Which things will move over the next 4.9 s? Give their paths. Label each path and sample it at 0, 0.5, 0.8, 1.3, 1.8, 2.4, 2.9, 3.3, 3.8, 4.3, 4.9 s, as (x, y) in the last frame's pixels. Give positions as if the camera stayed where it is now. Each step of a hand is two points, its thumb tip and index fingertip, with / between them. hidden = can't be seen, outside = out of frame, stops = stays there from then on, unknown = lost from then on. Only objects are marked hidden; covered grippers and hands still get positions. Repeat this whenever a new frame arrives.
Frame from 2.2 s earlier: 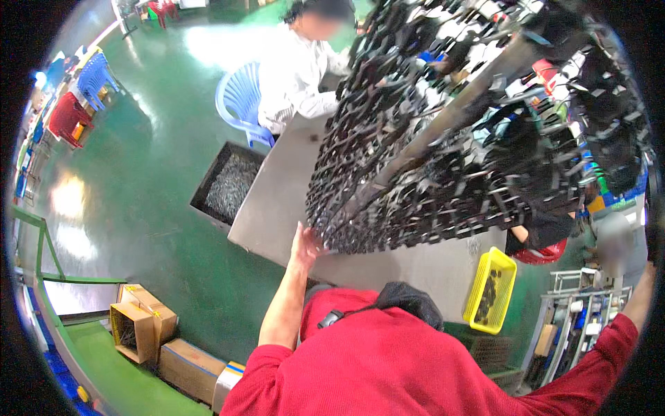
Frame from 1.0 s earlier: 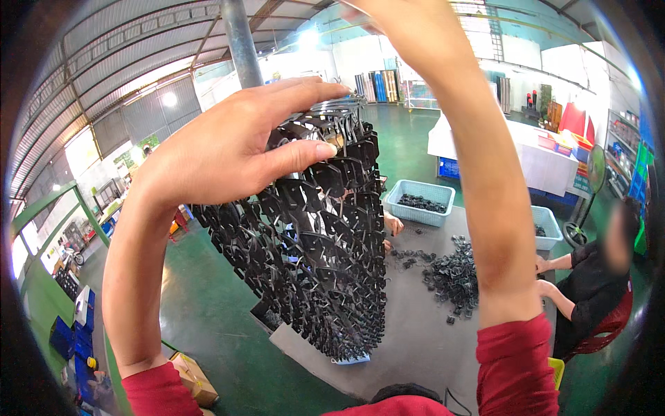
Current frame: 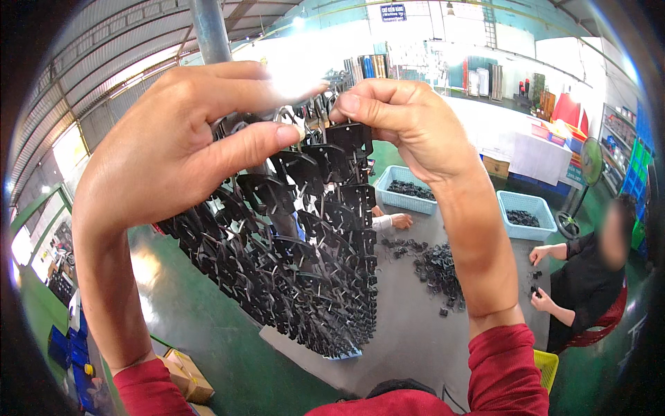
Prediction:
metal pole rack hung with black buckles: (291, 229) (295, 227) (291, 226) (290, 224) (291, 229) (285, 232) (294, 233) (289, 250) (264, 277) (249, 281) (257, 270)
chain of black buckles: (362, 234) (364, 233) (366, 235) (368, 235) (371, 237) (374, 239) (405, 273) (438, 284) (411, 348) stops
chain of black buckles: hidden hidden hidden hidden hidden hidden hidden hidden hidden (324, 269) (337, 264)
left hand: (281, 143)/(291, 92) (283, 140)/(297, 89) (290, 134)/(311, 87) (284, 132)/(314, 87) (292, 132)/(318, 87) (292, 123)/(315, 78) (269, 123)/(286, 76) (257, 120)/(269, 72) (230, 207)/(250, 105) (222, 206)/(240, 132) (239, 172)/(267, 119)
right hand: (348, 94)/(332, 112) (346, 102)/(335, 114) (367, 96)/(350, 106) (369, 99)/(356, 118) (356, 94)/(350, 108) (373, 94)/(363, 106) (426, 148)/(415, 152) (448, 163)/(450, 168) (316, 138)/(302, 139) (272, 147)/(266, 147) (306, 124)/(296, 122)

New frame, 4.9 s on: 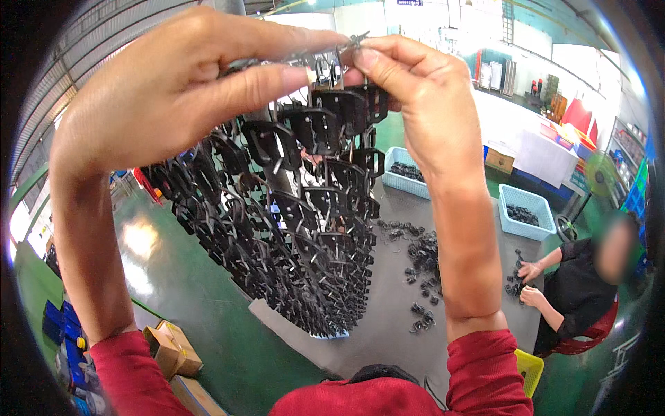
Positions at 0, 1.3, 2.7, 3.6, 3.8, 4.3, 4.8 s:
metal pole rack hung with black buckles: (281, 203) (289, 197) (272, 194) (281, 178) (289, 177) (291, 181) (284, 184)
chain of black buckles: (369, 206) (391, 220) hidden hidden hidden hidden hidden
chain of black buckles: hidden hidden hidden (358, 193) (369, 195) (373, 194) (388, 207)
left hand: (282, 81)/(312, 43) (300, 70)/(331, 33) (269, 78)/(303, 41) (273, 113)/(324, 29) (286, 96)/(335, 34) (291, 90)/(333, 40) (283, 90)/(327, 30)
right hand: (353, 52)/(339, 53) (417, 82)/(410, 82) (404, 70)/(397, 82) (367, 46)/(336, 64) (388, 44)/(366, 73) (382, 43)/(359, 72) (394, 65)/(385, 81)

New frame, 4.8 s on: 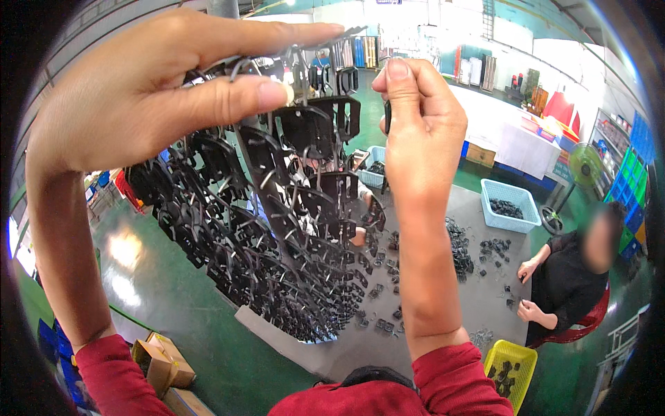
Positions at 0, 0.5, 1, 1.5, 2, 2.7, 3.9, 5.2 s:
metal pole rack hung with black buckles: (265, 203) (239, 207) (251, 202) (256, 197) (262, 203) (258, 198) (264, 208) (252, 192)
chain of black buckles: hidden (328, 214) (339, 210) (344, 204) (354, 215) (357, 212) hidden hidden
left hand: (261, 98)/(309, 29) (247, 122)/(284, 17) (245, 109)/(292, 42) (247, 94)/(289, 43) (254, 92)/(298, 43) (256, 85)/(297, 34) (266, 128)/(303, 45) (240, 98)/(293, 30)
right hand: (380, 66)/(370, 83) (410, 105)/(411, 110) (351, 43)/(319, 77) (346, 35)/(313, 77) (372, 40)/(335, 75) (367, 50)/(351, 75) (371, 47)/(337, 87) (350, 44)/(315, 70)

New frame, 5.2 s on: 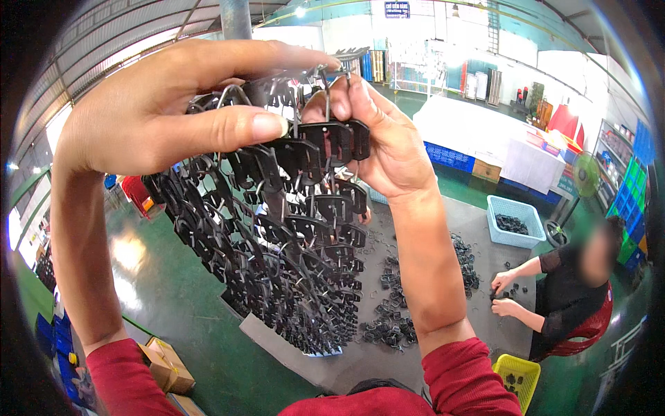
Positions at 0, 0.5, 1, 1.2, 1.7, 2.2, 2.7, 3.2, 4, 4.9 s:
metal pole rack hung with black buckles: (275, 218) (277, 220) (276, 225) (268, 226) (267, 223) (275, 226) (274, 225) (262, 223) (267, 220) (272, 224)
chain of black buckles: (355, 231) (367, 229) (402, 233) hidden hidden hidden hidden hidden hidden hidden
chain of black buckles: hidden (347, 250) (348, 245) (341, 243) (343, 238) (392, 229) hidden hidden hidden hidden
chain of black buckles: hidden hidden hidden hidden hidden hidden hidden (331, 254) (349, 232) hidden
left hand: (269, 135)/(312, 62) (291, 119)/(323, 71) (341, 139)/(347, 78) (301, 153)/(326, 66) (268, 144)/(311, 77) (296, 116)/(326, 68) (262, 158)/(305, 59) (273, 150)/(332, 69) (256, 163)/(302, 56) (285, 140)/(320, 59)
right hand: (366, 79)/(333, 103) (378, 88)/(371, 107) (427, 122)/(430, 131) (420, 130)/(421, 137) (367, 80)/(339, 120) (406, 102)/(407, 121) (362, 85)/(319, 101) (365, 77)/(349, 108) (363, 79)/(313, 95) (420, 103)/(419, 110)

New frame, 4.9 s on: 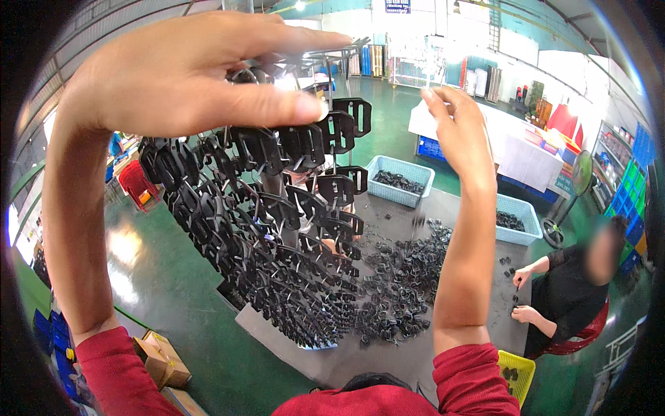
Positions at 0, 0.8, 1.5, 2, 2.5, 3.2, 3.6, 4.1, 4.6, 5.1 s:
metal pole rack hung with black buckles: (272, 208) (268, 207) (280, 196) (280, 201) (271, 202) (273, 200) (271, 197) (271, 195) (288, 189) (295, 174)
chain of black buckles: (351, 224) (382, 217) hidden hidden hidden hidden hidden hidden hidden hidden
chain of black buckles: hidden (347, 226) (361, 211) (391, 218) hidden hidden hidden hidden hidden hidden
chain of black buckles: hidden hidden hidden hidden hidden hidden (344, 206) (349, 203) (376, 204) (396, 206)
left hand: (289, 119)/(325, 41) (281, 103)/(313, 54) (280, 110)/(324, 51) (307, 90)/(341, 50) (271, 125)/(316, 39) (294, 88)/(328, 50) (288, 98)/(325, 48) (263, 107)/(312, 49) (310, 80)/(344, 47) (324, 61)/(346, 37)
right hand: (424, 92)/(422, 99) (404, 90)/(395, 106) (377, 54)/(338, 83) (403, 82)/(403, 105) (376, 68)/(326, 77) (379, 73)/(369, 101) (424, 106)/(432, 108) (371, 50)/(344, 83) (402, 46)/(381, 78) (422, 76)/(421, 93)

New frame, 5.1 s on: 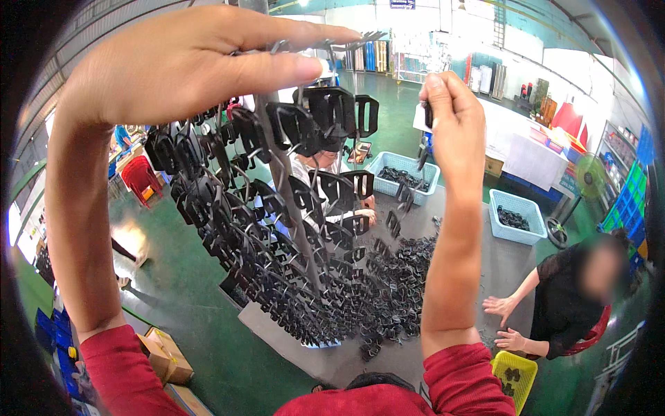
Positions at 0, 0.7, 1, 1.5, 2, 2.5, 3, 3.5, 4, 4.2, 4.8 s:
metal pole rack hung with black buckles: (281, 203) (279, 226) (277, 228) (283, 233) (284, 234) (289, 223) (289, 232) (277, 224) (268, 225) (267, 233) (224, 271)
chain of black buckles: (359, 223) (364, 242) (364, 247) (376, 250) (378, 242) (371, 242) (378, 248) (393, 226) hidden hidden hidden
chain of black buckles: hidden hidden hidden hidden hidden hidden hidden (348, 254) (342, 245) (348, 249) (391, 219)
left hand: (307, 77)/(337, 43) (262, 126)/(319, 44) (272, 113)/(328, 49) (282, 119)/(327, 66) (347, 148)/(382, 64) (278, 108)/(322, 60) (284, 115)/(331, 62) (343, 119)/(345, 55) (267, 125)/(315, 40) (249, 157)/(308, 47) (224, 248)/(287, 66)
right hand: (425, 82)/(424, 99) (389, 56)/(349, 80) (399, 54)/(371, 95) (412, 61)/(381, 97) (417, 68)/(390, 100) (412, 74)/(383, 110) (413, 72)/(382, 105) (407, 89)/(402, 100) (418, 115)/(409, 114) (392, 76)/(334, 80) (436, 75)/(405, 44)

